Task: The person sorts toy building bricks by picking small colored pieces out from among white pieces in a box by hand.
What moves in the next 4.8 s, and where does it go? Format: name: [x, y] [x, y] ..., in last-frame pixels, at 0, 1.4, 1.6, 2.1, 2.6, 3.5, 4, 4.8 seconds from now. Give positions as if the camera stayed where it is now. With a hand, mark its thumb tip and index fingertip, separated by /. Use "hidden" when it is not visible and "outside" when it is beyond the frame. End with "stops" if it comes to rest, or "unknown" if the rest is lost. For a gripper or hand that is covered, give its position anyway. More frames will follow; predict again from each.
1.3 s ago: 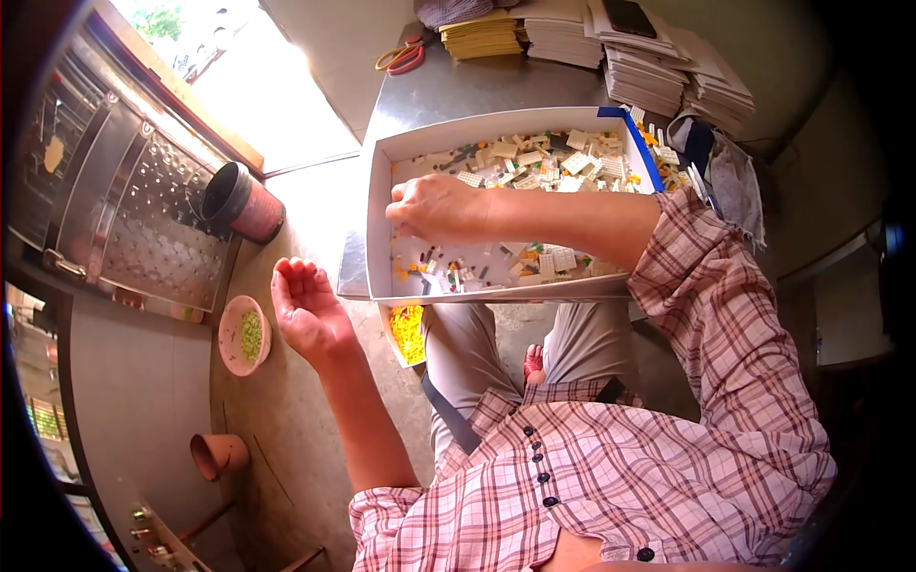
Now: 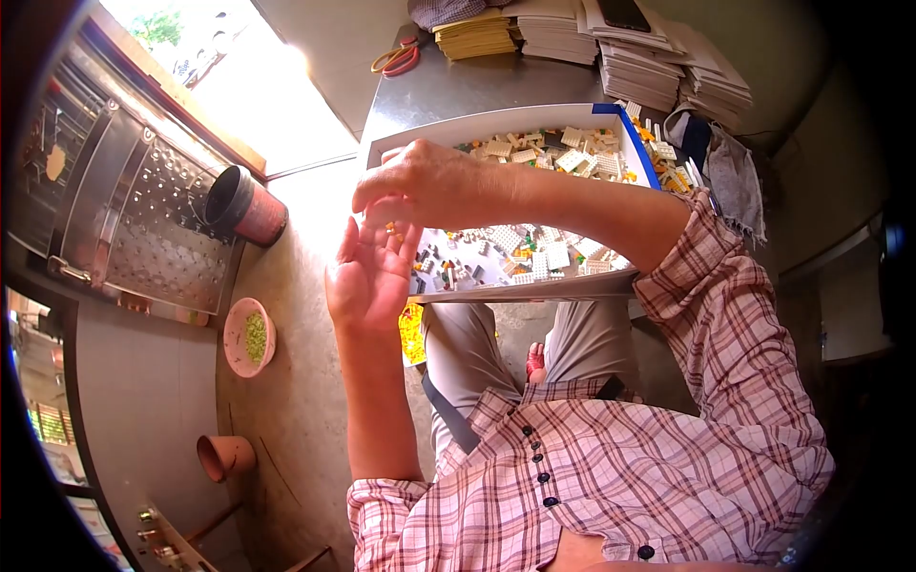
left hand: [349, 221]/[379, 197] [322, 232]/[328, 221] [324, 230]/[331, 225] [332, 226]/[345, 217] [350, 211]/[366, 214] [368, 199]/[392, 203] [363, 205]/[380, 212] [315, 222]/[330, 229]
right hand: [380, 216]/[377, 210] [413, 253]/[409, 249] [413, 259]/[405, 252] [395, 205]/[394, 192] [433, 197]/[439, 194] [389, 194]/[389, 188] [453, 220]/[452, 210] [396, 215]/[396, 210]

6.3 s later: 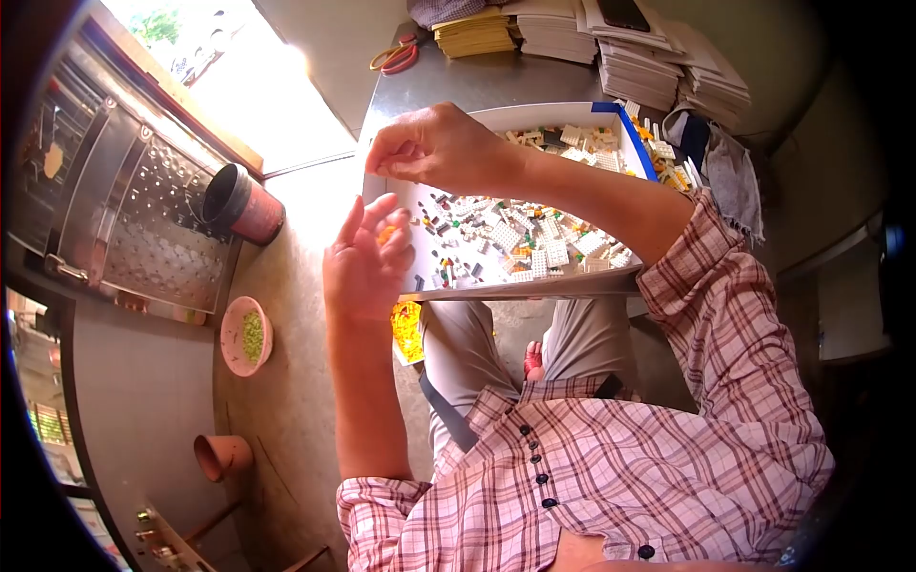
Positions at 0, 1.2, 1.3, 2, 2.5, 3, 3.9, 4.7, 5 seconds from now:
handful of small yellow-orange toy bricks: [385, 235] [393, 232] [394, 231] [394, 230] [402, 216] [410, 217] [428, 218] [416, 220] [418, 219]
left hand: [358, 201]/[392, 199] [381, 196]/[397, 203] [385, 195]/[398, 205] [382, 194]/[397, 206] [393, 180]/[406, 190] [403, 184]/[414, 194] [420, 181]/[439, 191] [414, 184]/[424, 193] [415, 183]/[424, 193]
right hand: [383, 173]/[378, 169] [427, 199]/[421, 200] [499, 247]/[501, 255] [515, 176]/[510, 177] [513, 171]/[511, 173] [515, 170]/[514, 171] [473, 169]/[477, 162] [473, 248]/[475, 242] [496, 221]/[497, 216]

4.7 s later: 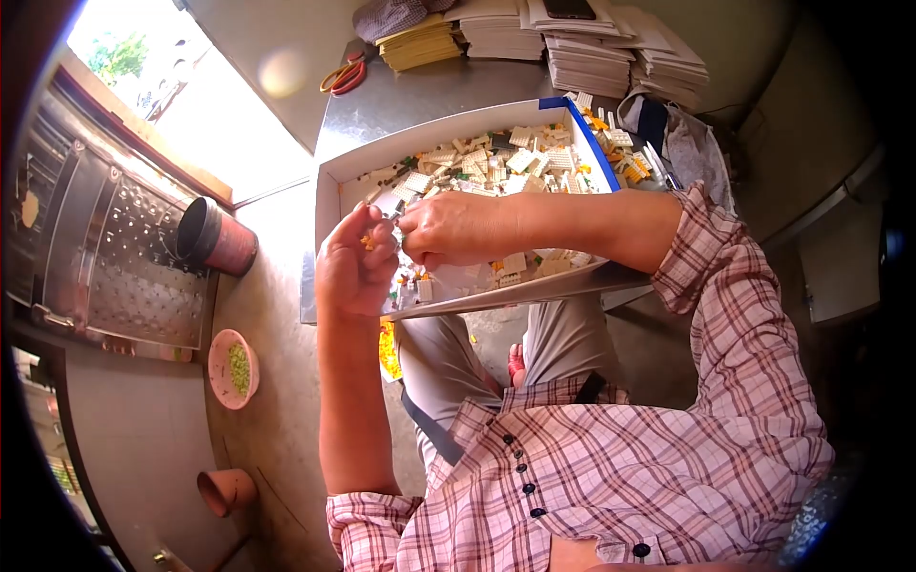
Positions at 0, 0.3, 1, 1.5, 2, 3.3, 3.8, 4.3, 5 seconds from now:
left hand: [363, 206]/[372, 214] [362, 205]/[372, 213] [366, 197]/[395, 205] [339, 210]/[351, 221] [349, 208]/[367, 213] [340, 222]/[349, 207] [355, 216]/[358, 207] stops
right hand: [429, 263]/[431, 257] [448, 234]/[449, 228] [380, 221]/[373, 215] [430, 276]/[427, 274] [383, 214]/[392, 207] [431, 167]/[420, 162] [437, 154]/[436, 159] [445, 149]/[441, 154] [448, 159]/[445, 163]

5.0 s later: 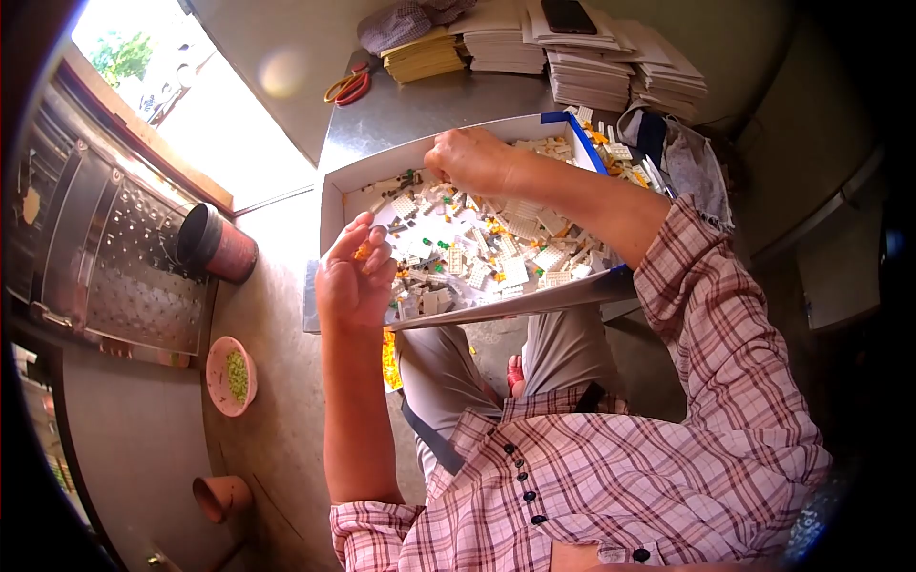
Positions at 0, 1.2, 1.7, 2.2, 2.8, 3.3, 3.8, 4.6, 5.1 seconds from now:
handful of small yellow-orange toy bricks: [364, 250] [379, 251] [378, 252] [381, 253] [364, 253] [367, 253] [368, 253] [395, 252] [385, 253]
left hand: [363, 227]/[366, 217] [375, 224]/[387, 226] [377, 220]/[386, 226] [377, 218]/[391, 225] [356, 220]/[367, 224] [359, 220]/[370, 224] [359, 219]/[370, 225] [388, 213]/[405, 228] [383, 219]/[395, 232]
right hand: [451, 172]/[449, 176] [449, 191]/[451, 185] [442, 178]/[446, 173] [469, 167]/[478, 153] [481, 207]/[479, 210] [495, 186]/[486, 176] [492, 213]/[482, 207] [415, 218]/[422, 209] [501, 224]/[493, 220]

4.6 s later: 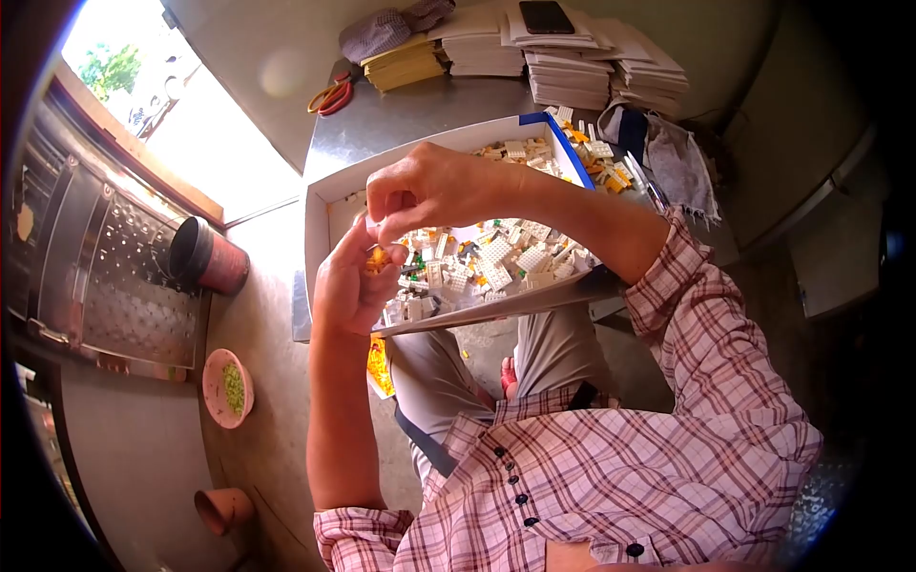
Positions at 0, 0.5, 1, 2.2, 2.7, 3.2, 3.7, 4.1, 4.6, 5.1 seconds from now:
handful of small yellow-orange toy bricks: [376, 260] [367, 262] [368, 262] [378, 261] [370, 261] [367, 263] [366, 263] [365, 263] [361, 260] [304, 277]
left hand: [368, 222]/[385, 236] [364, 228]/[376, 240] [363, 227]/[376, 241] [367, 221]/[388, 235] [366, 225]/[377, 238] [362, 228]/[374, 240] [361, 228]/[374, 240] [359, 226]/[372, 238] [347, 224]/[367, 227] [271, 246]/[284, 255]
right hand: [393, 226]/[400, 217] [481, 228]/[474, 225] [464, 220]/[465, 219] [394, 219]/[391, 215] [432, 174]/[426, 175] [429, 176]/[419, 180] [432, 183]/[421, 184] [427, 182]/[423, 185] [403, 183]/[403, 181] [400, 289]/[385, 287]

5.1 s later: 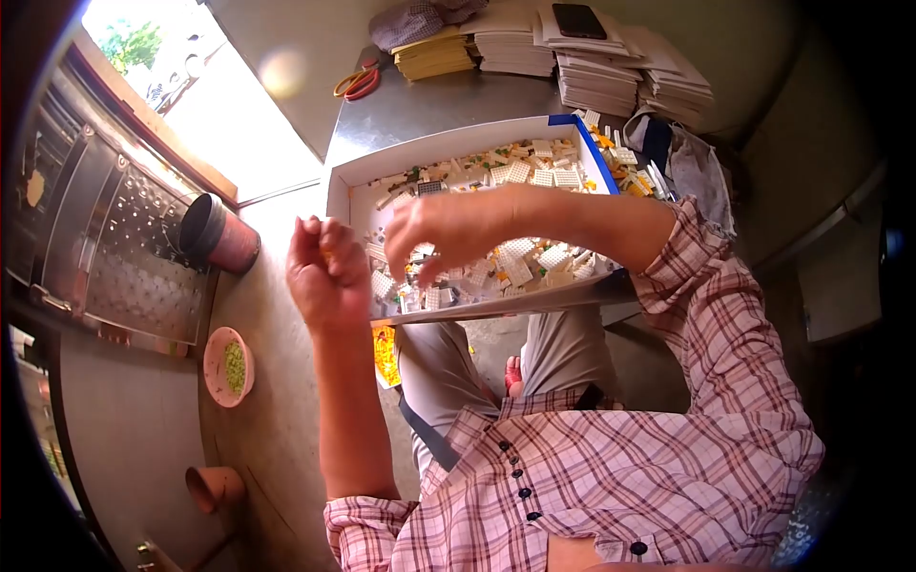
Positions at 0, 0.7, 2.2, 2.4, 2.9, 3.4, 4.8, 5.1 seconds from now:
handful of small yellow-orange toy bricks: [328, 255] [350, 364] hidden hidden hidden hidden hidden hidden
left hand: [297, 221]/[311, 231] [335, 352]/[339, 348] [254, 279]/[259, 264] [335, 226]/[349, 210] [360, 209]/[385, 206] [330, 235]/[338, 247] [343, 230]/[351, 237] [351, 231]/[360, 237]
right hand: [423, 274]/[409, 271] [416, 252]/[410, 247] [410, 206]/[403, 205] [415, 198]/[411, 198] [374, 212]/[372, 199] [426, 263]/[423, 262] [438, 234]/[409, 220] [535, 184]/[528, 183]

